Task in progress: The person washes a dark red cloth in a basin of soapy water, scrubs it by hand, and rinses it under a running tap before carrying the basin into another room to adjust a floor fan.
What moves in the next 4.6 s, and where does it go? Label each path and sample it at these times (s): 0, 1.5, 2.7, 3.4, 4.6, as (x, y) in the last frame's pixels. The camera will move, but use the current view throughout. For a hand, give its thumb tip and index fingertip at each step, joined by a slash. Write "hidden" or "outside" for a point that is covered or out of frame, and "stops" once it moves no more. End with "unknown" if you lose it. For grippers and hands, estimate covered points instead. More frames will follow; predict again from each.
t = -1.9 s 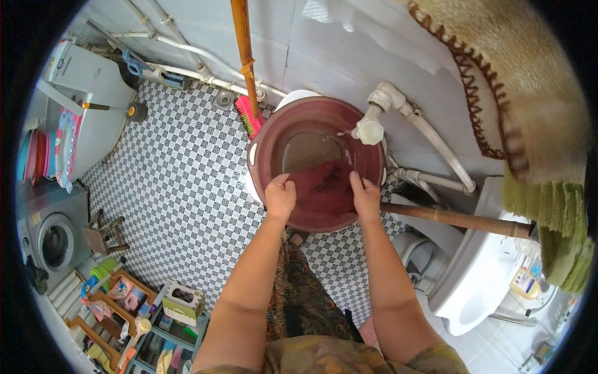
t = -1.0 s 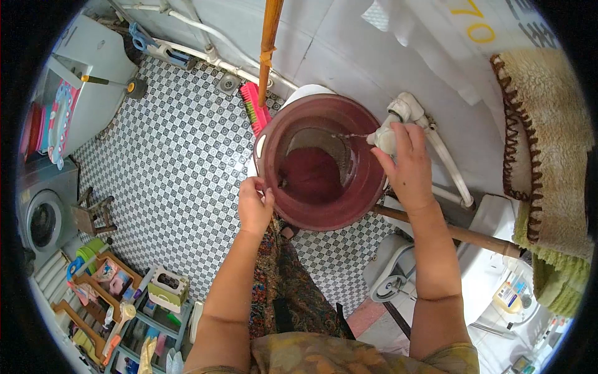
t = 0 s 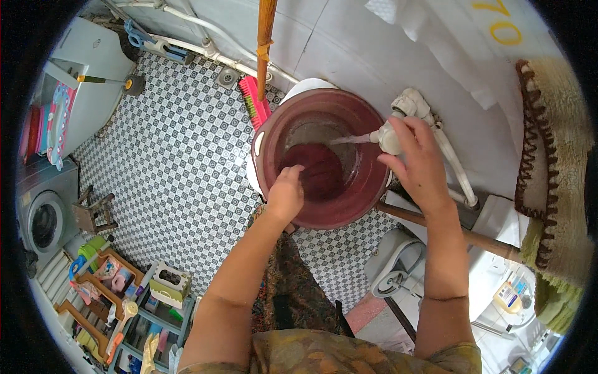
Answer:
dark red cloth: (315, 169) (330, 171) (336, 157) (328, 144) (344, 149)
left hand: (296, 184)/(299, 167) (322, 168)/(314, 144) (326, 135)/(336, 136) (327, 135)/(333, 141) (332, 139)/(340, 143)
right hand: (387, 156)/(397, 123) (355, 159)/(350, 158) (350, 171)/(353, 158) (325, 163)/(332, 166) (353, 132)/(351, 129)

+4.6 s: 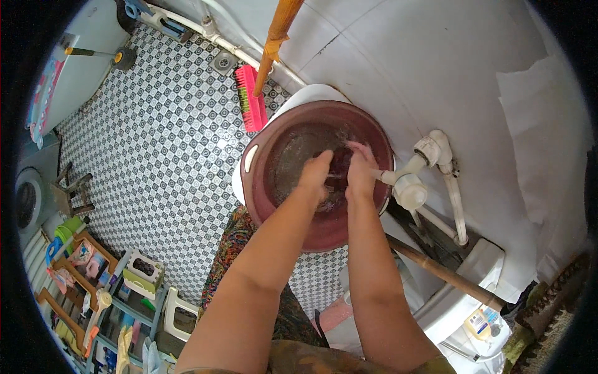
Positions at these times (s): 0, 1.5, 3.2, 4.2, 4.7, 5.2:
dark red cloth: (340, 168) (316, 164) (329, 168) (339, 175) (327, 185) (347, 172)
left hand: (328, 152)/(334, 156) (315, 146)/(321, 150) (307, 121)/(317, 126) (322, 152)/(327, 156) (334, 153)/(337, 158) (339, 152)/(342, 157)
right hand: (353, 151)/(351, 146) (318, 180)/(326, 176) (344, 197)/(356, 177) (311, 200)/(318, 192) (338, 170)/(341, 163) (362, 150)/(358, 151)

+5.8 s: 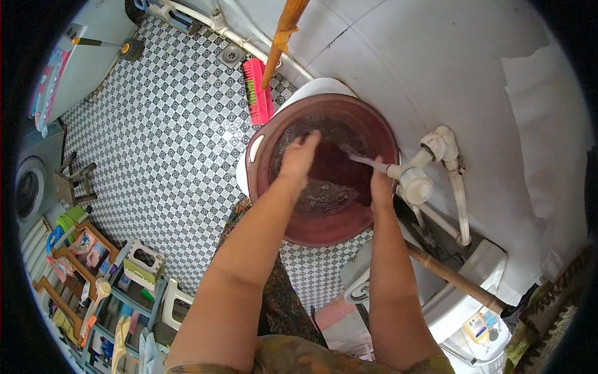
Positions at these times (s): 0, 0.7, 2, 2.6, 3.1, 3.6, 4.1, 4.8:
dark red cloth: (338, 168) (337, 180) (337, 229) (317, 200) (340, 205) (335, 193) (348, 224) (342, 201)
left hand: (318, 135)/(317, 137) (321, 189)/(321, 178) (325, 251)/(333, 247) (285, 183)/(294, 171) (327, 195)/(337, 188) (337, 216)/(339, 206) (347, 231)/(360, 234) (344, 217)/(332, 200)
right hand: (373, 161)/(374, 162) (350, 187)/(360, 169) (377, 218)/(405, 196) (340, 222)/(348, 199) (373, 200)/(357, 181) (359, 195)/(353, 183) (381, 203)/(361, 181) (349, 181)/(351, 169)

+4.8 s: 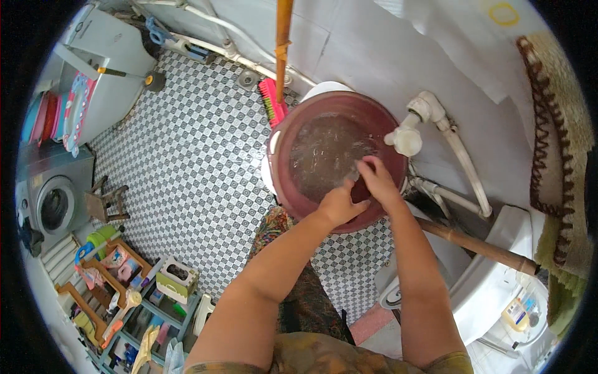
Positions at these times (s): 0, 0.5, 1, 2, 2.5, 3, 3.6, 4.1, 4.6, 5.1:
dark red cloth: (361, 189) (365, 205) (372, 204) (359, 197) (344, 157) (337, 172) (334, 172) (276, 134) (245, 160) (246, 164)
maroon plastic basin: (337, 161) (337, 161) (337, 161) (337, 161) (337, 161) (337, 161) (342, 162) (345, 162) (316, 198) (301, 221)
left hand: (365, 203)/(352, 189) (372, 203)/(371, 219) (360, 222)/(362, 191) (345, 199)/(353, 181) (355, 180)/(345, 165) (353, 191)/(342, 180) (327, 189)/(313, 170) (289, 149)/(285, 145) (252, 179)/(247, 173) (248, 189)/(243, 182)
right hand: (364, 168)/(366, 159) (384, 200)/(376, 177) (385, 208)/(384, 196) (360, 214)/(363, 209) (374, 182)/(375, 170) (363, 184)/(370, 163) (394, 191)/(410, 178) (412, 180)/(417, 173) (384, 213)/(387, 205) (370, 230)/(370, 226)

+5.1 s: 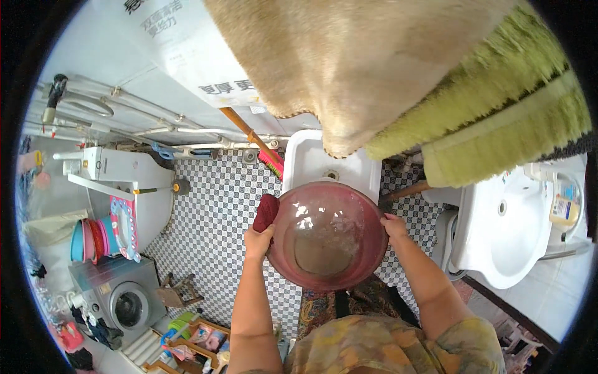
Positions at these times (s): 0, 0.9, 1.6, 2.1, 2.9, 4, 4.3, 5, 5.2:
dark red cloth: (265, 212) (268, 223) (262, 171) (263, 179) (264, 191) (295, 222) stops
maroon plastic basin: (325, 236) (332, 219) (317, 225) (301, 213) (314, 208) (324, 200) stops
left hand: (272, 226)/(269, 224) (277, 237)/(274, 231) (266, 180)/(264, 183) (272, 104)/(279, 107) (265, 208)/(261, 200) (301, 237)/(287, 228) stops
right hand: (379, 217)/(381, 214) (390, 203)/(392, 192) (373, 217)/(371, 214) (340, 226)/(336, 225) (365, 198)/(370, 188) (341, 152)/(339, 136) (343, 145)/(339, 137) (380, 185)/(393, 169) (370, 229)/(377, 222)

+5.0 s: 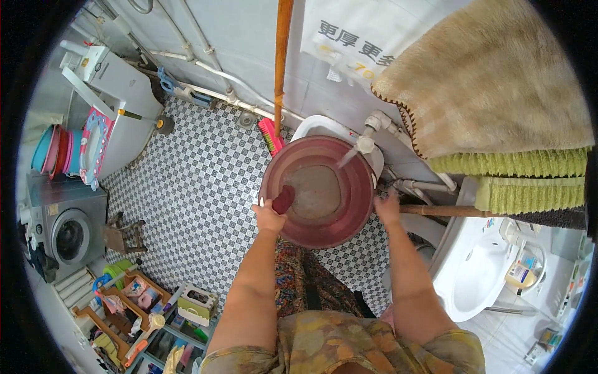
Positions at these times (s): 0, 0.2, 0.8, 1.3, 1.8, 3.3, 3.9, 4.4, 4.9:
dark red cloth: (283, 199) (280, 200) (301, 212) stops
left hand: (284, 216)/(273, 203) (281, 218)/(269, 205) (272, 220)/(266, 198) (294, 230)/(288, 231) (295, 231)/(292, 229) (298, 233)/(295, 231) (298, 233)/(296, 231) (297, 234)/(296, 234) (296, 235)/(292, 234)
right hand: (375, 195)/(390, 185) (348, 232)/(354, 228) (338, 240)/(344, 235) (339, 238)/(342, 233) (372, 205)/(377, 199) (369, 149)/(369, 138) (373, 148)/(364, 134) (377, 146)/(358, 137) (376, 142)/(361, 137)

